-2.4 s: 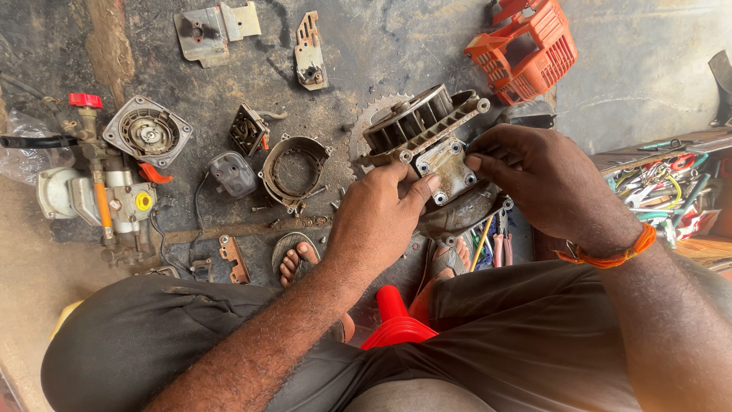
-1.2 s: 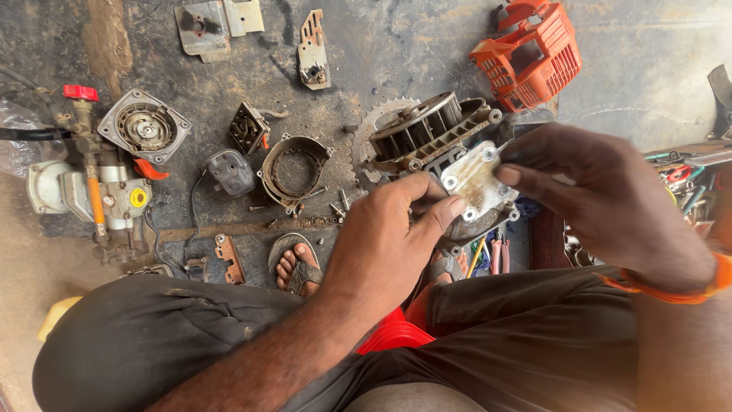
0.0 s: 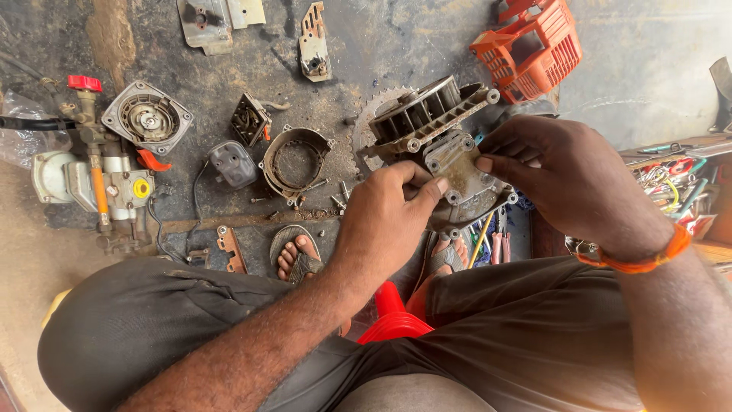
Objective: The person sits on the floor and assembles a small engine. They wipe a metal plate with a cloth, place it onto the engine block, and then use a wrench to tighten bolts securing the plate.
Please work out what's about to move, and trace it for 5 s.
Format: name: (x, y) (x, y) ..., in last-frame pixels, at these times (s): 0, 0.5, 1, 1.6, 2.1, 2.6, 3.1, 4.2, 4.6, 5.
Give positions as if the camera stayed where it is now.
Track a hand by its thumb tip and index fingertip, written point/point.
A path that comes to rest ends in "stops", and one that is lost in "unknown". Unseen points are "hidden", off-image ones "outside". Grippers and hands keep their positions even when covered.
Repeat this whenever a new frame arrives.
left hand: (446, 180)/(432, 191) (441, 178)/(428, 192) (442, 177)/(426, 190) (442, 178)/(426, 188) (444, 179)/(429, 188) (443, 180)/(429, 189) (443, 179)/(429, 189) (438, 127)/(451, 50) (485, 158)/(463, 96) (479, 186)/(470, 154)
right hand: (481, 166)/(485, 151) (479, 164)/(486, 152) (476, 162)/(483, 150) (475, 162)/(481, 148) (476, 162)/(480, 146) (476, 162)/(482, 147) (475, 163)/(481, 147) (442, 223)/(454, 169) (473, 218)/(480, 194) (557, 166)/(561, 141)

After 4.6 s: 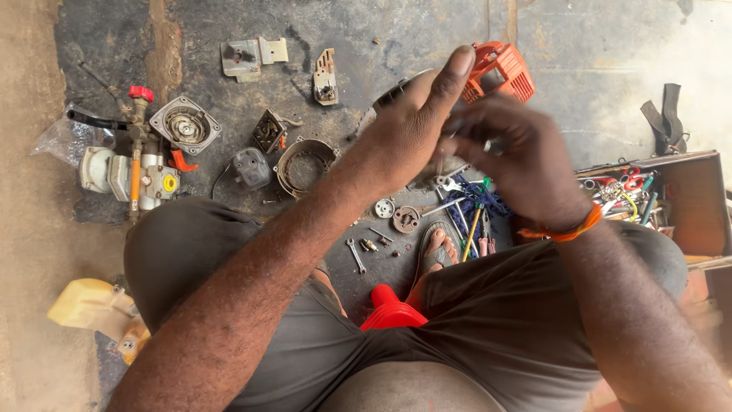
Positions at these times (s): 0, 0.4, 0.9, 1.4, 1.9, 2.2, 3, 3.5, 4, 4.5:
long steel bolt: hidden (475, 102) (456, 105) (442, 111) (431, 119) (426, 121) (423, 123) hidden hidden hidden
left hand: (454, 76)/(441, 74) (454, 118)/(447, 101) (458, 103)/(448, 81) (426, 88)/(408, 63) (422, 83)/(403, 64) (428, 86)/(407, 68) (425, 77)/(400, 62) (423, 77)/(401, 65) (423, 80)/(400, 68) (426, 84)/(403, 72)
right hand: (452, 149)/(456, 132) (504, 99)/(506, 88) (469, 122)/(467, 105) (464, 112)/(466, 94) (442, 118)/(446, 103) (434, 127)/(442, 109) (427, 132)/(430, 116) (418, 129)/(434, 109) (414, 132)/(433, 116) (414, 125)/(431, 113)

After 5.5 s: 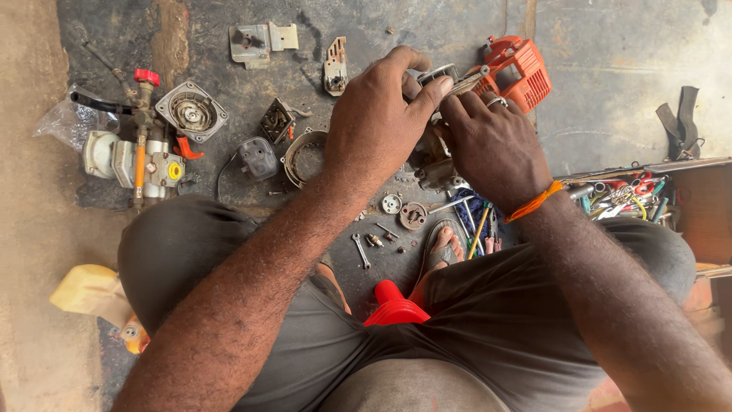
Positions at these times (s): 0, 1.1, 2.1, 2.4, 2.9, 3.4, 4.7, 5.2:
left hand: (447, 85)/(423, 69) (448, 87)/(425, 74) (447, 91)/(424, 78) (444, 101)/(420, 84) (418, 134)/(394, 78) (412, 128)/(394, 87) (418, 119)/(403, 91) (416, 119)/(400, 83)

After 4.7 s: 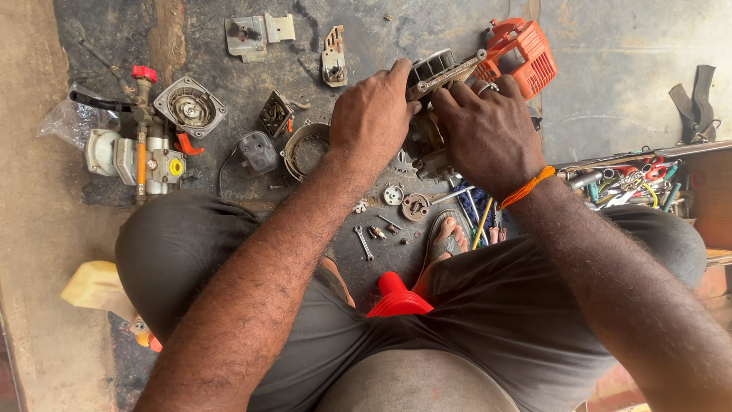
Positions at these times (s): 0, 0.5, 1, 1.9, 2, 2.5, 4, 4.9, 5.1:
long steel bolt: hidden hidden hidden hidden hidden hidden (489, 132) (473, 108) (469, 111)
left hand: (416, 106)/(400, 77) (413, 106)/(397, 69) (412, 104)/(395, 76) (435, 70)/outside (441, 69)/outside (427, 79)/(376, 30) (479, 141)/(475, 131) (445, 104)/(422, 65) (439, 114)/(413, 62)
right hand: (435, 118)/(445, 102) (430, 116)/(451, 108) (426, 112)/(450, 115) (482, 206)/(474, 199) (434, 231)/(433, 219) (360, 203)/(362, 199) (512, 141)/(498, 129) (492, 105)/(490, 91) (482, 110)/(483, 100)

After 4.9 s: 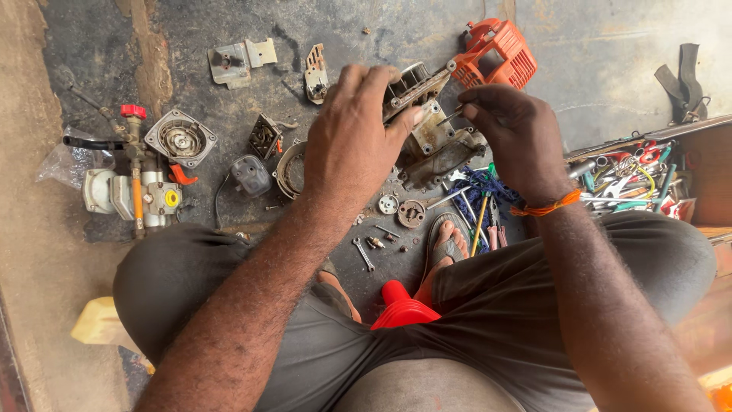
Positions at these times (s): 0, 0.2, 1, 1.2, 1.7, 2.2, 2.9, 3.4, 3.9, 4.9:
long steel bolt: (450, 117) (447, 119) (447, 115) (450, 109) (443, 112) (459, 105) (444, 118) (454, 112) (455, 108) (457, 118)
left hand: (420, 117)/(394, 82) (417, 126)/(387, 79) (420, 124)/(393, 78) (420, 124)/(391, 81) (422, 123)/(393, 75) (424, 124)/(394, 78) (421, 123)/(393, 77) (422, 123)/(392, 76) (422, 123)/(392, 76) (439, 108)/(431, 113)

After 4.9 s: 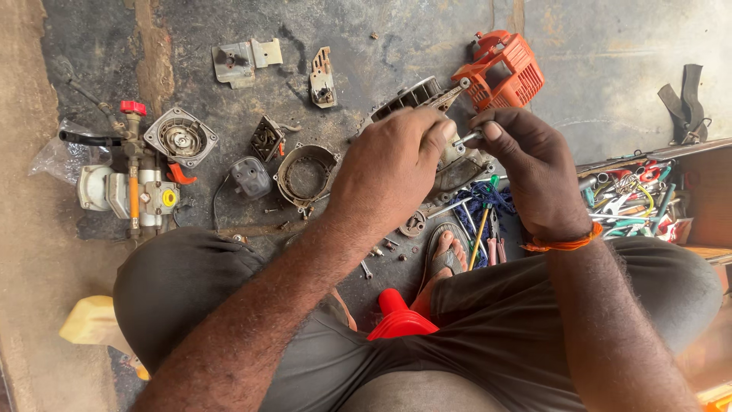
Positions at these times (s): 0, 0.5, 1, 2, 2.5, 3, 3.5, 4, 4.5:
long steel bolt: (468, 137) (471, 140) (540, 108) (501, 131) (469, 146) (464, 151) (465, 152) (469, 149) (458, 151)
left hand: (451, 128)/(442, 131) (463, 153)/(444, 153) (385, 75)/(360, 57) (437, 148)/(393, 85) (438, 154)/(395, 58) (437, 151)/(396, 62) (437, 151)/(394, 66) (429, 98)/(357, 22) (418, 78)/(361, 19)
right hand: (489, 131)/(474, 126) (499, 133)/(494, 130) (592, 112)/(587, 97) (534, 126)/(519, 125) (486, 144)/(478, 138) (478, 147)/(474, 141) (469, 155)/(474, 139) (475, 147)/(487, 130) (462, 153)/(480, 149)

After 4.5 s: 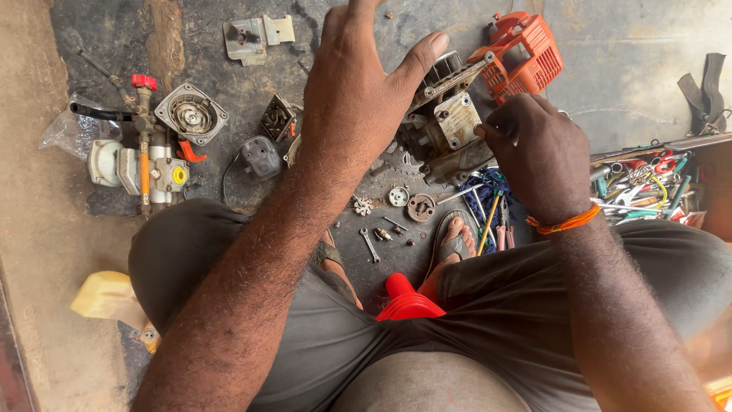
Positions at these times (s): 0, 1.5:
left hand: (444, 47)/outside (441, 57)/(397, 5)

